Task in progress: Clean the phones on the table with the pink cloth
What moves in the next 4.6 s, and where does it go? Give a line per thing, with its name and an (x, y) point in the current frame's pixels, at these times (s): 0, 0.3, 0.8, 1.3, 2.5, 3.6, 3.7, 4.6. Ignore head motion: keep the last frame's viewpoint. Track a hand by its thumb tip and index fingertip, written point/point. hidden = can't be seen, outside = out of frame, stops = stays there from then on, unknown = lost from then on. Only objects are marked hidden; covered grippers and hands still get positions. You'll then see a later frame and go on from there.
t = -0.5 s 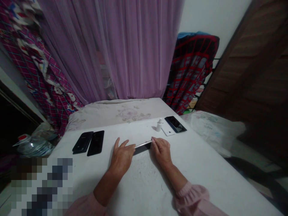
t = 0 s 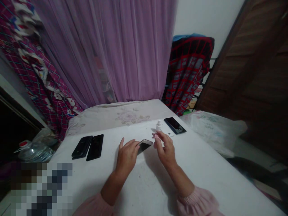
rose-gold smartphone: (141, 148) (140, 149) (136, 151) (136, 151) (136, 151) (146, 153) (146, 152) (140, 156)
pink cloth: (156, 140) (149, 142) (137, 144) hidden (139, 146) (163, 149) (162, 147) (147, 152)
left hand: (137, 145)/(141, 144) (133, 151)/(137, 147) (129, 155)/(134, 149) (130, 155)/(134, 150) (130, 155)/(134, 150) (148, 156)/(151, 155) (147, 157)/(150, 155) (139, 163)/(138, 151)
right hand: (157, 139)/(155, 133) (151, 143)/(148, 140) (142, 147)/(136, 143) (144, 147)/(139, 143) (143, 150)/(138, 145) (165, 142)/(162, 139) (166, 142)/(162, 139) (149, 153)/(145, 151)

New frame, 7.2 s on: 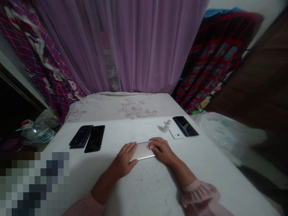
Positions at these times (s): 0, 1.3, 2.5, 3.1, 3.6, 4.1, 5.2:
pink cloth: (150, 146) (150, 149) (142, 143) (144, 153) (140, 143) (142, 149) (136, 146)
left hand: (136, 159)/(138, 145) (136, 159)/(138, 145) (136, 159)/(138, 145) (132, 160)/(131, 145) (132, 161)/(131, 146) (132, 162)/(131, 146) (130, 162)/(129, 146)
right hand: (151, 146)/(148, 147) (150, 149)/(147, 151) (144, 143)/(140, 143) (144, 153)/(141, 155) (141, 142)/(138, 143) (142, 150)/(139, 150) (137, 146)/(134, 145)

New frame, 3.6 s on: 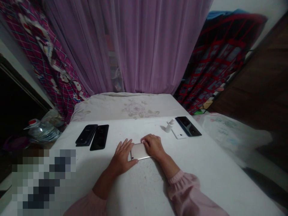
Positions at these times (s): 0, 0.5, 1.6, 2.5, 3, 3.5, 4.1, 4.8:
pink cloth: (143, 142) (145, 148) (139, 144) (139, 154) (136, 144) (145, 153) (152, 154) (159, 153)
right hand: (144, 141)/(141, 141) (146, 149)/(143, 149) (141, 144)/(138, 144) (139, 155)/(135, 156) (138, 144)/(135, 144) (146, 154)/(142, 154) (152, 154)/(149, 155) (160, 155)/(157, 157)

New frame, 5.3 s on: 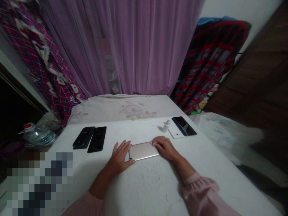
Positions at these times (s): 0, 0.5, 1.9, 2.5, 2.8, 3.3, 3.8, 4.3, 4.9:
rose-gold smartphone: (144, 151) (144, 151) (150, 148) (142, 148) stops
pink cloth: (153, 143) (159, 152) (155, 139) (153, 147) (152, 145) (152, 146) (150, 139) (152, 145) (149, 140)
left hand: (133, 161)/(132, 145) (133, 161)/(132, 146) (144, 151)/(146, 135) (137, 154)/(133, 140) (137, 154)/(133, 140) (138, 153)/(133, 140) (137, 153)/(133, 140) (138, 153)/(133, 140) (135, 155)/(133, 141)
right hand: (154, 143)/(152, 145) (160, 154)/(158, 156) (156, 138)/(154, 138) (155, 148)/(152, 148) (153, 145)/(150, 146) (153, 146)/(150, 147) (151, 138)/(148, 139) (153, 145)/(150, 146) (150, 140)/(147, 140)

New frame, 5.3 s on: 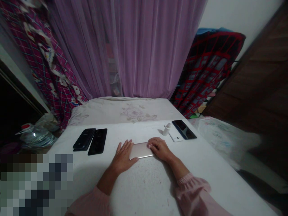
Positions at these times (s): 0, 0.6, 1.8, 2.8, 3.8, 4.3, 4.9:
pink cloth: (149, 146) (150, 149) (145, 142) (144, 144) (144, 151) (140, 144) (141, 149)
right hand: (150, 145)/(148, 147) (150, 148)/(148, 149) (146, 142)/(143, 142) (145, 144)/(142, 144) (145, 152)/(142, 153) (141, 143)/(139, 143) (142, 150)/(139, 150)

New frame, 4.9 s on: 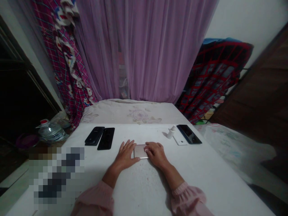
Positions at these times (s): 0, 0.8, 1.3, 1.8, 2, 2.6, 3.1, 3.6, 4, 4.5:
pink cloth: (146, 149) (142, 150) (140, 149) (137, 144) (137, 146) (136, 143) (137, 152) (138, 147) (147, 146) (141, 146)
right hand: (147, 149)/(144, 149) (143, 150)/(140, 150) (140, 148)/(138, 148) (138, 144)/(137, 144) (137, 145)/(136, 145) (135, 143)/(135, 143) (137, 154)/(134, 153) (139, 145)/(137, 146) (147, 145)/(145, 145) (141, 146)/(139, 146)

